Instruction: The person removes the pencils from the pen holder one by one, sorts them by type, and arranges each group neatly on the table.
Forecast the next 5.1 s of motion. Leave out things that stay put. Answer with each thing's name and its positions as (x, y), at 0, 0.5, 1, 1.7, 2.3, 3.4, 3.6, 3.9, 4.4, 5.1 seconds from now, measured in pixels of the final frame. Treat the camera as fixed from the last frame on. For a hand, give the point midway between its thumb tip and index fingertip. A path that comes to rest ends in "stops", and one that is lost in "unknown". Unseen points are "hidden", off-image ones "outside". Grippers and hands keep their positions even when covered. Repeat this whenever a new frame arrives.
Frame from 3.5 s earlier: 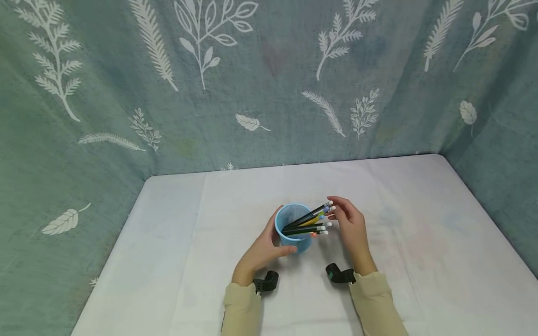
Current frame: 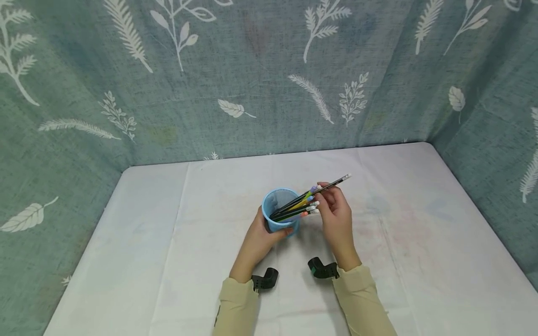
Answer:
black and silver striped pencil: (318, 191) (336, 185) (353, 187) (349, 193) (341, 198) (332, 207) (331, 208) (330, 209) (329, 211) (327, 213)
right hand: (306, 190) (322, 184) (342, 184) (342, 184) (328, 189) (320, 199) (318, 200) (318, 201) (317, 203) (314, 206)

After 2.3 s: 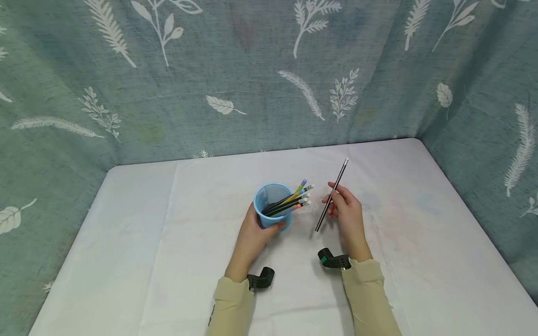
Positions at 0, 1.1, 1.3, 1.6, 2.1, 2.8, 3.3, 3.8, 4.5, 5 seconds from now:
black and silver striped pencil: (332, 195) (323, 204) (322, 205) (321, 207) (320, 208) (318, 211) (318, 212) stops
right hand: (319, 187) (311, 196) (310, 198) (310, 198) (308, 201) stops

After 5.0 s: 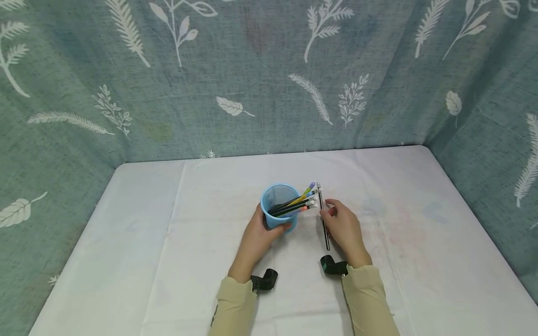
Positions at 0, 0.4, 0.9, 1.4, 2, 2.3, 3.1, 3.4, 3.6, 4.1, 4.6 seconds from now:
right hand: (312, 204) (314, 203) (315, 200) (315, 197) (307, 195) (300, 198) (287, 208) (282, 207) (277, 210) (277, 207) (274, 216)

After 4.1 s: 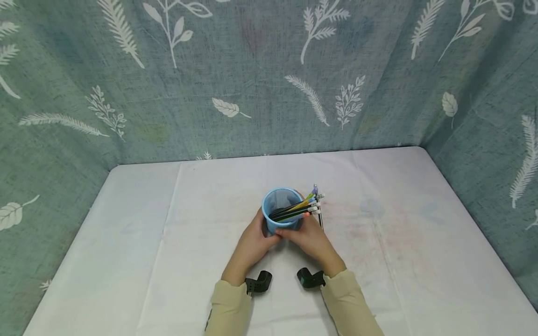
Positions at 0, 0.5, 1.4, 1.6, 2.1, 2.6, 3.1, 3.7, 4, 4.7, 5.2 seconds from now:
purple pencil with orange end: (293, 218) (293, 220) (292, 220) (293, 219) (293, 220) (293, 219) (291, 220) (281, 210) (269, 207) (243, 206) (239, 211)
left hand: (266, 216) (259, 215) (248, 201) (259, 203) (277, 212) (284, 220) (281, 220) (273, 212) (261, 205) (232, 199) (231, 200)
right hand: (273, 210) (271, 218) (271, 219) (270, 220) (273, 217) (274, 221) (273, 219) stops

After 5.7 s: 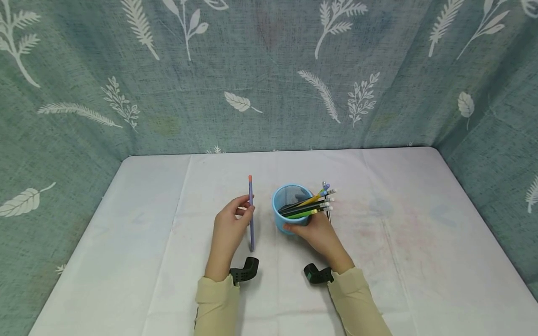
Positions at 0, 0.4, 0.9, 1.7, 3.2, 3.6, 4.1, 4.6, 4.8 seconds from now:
left hand: (243, 202) (243, 202) (242, 204) (244, 211) (247, 208) (247, 203) (257, 203) (265, 207) (267, 207)

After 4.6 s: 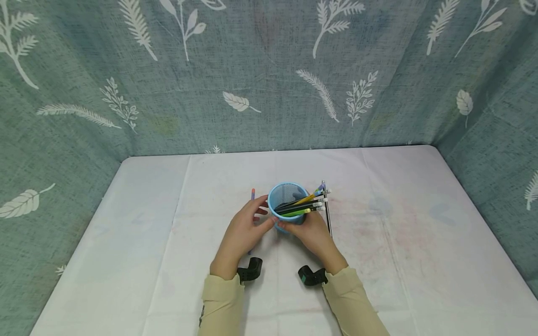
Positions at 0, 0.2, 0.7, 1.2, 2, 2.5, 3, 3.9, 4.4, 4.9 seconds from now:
left hand: (264, 206) (266, 207) (269, 206) (274, 202) stops
right hand: (275, 208) (275, 208) (276, 208) (277, 208) (279, 212) (284, 220) (291, 211) (307, 194) (301, 197) (303, 201)

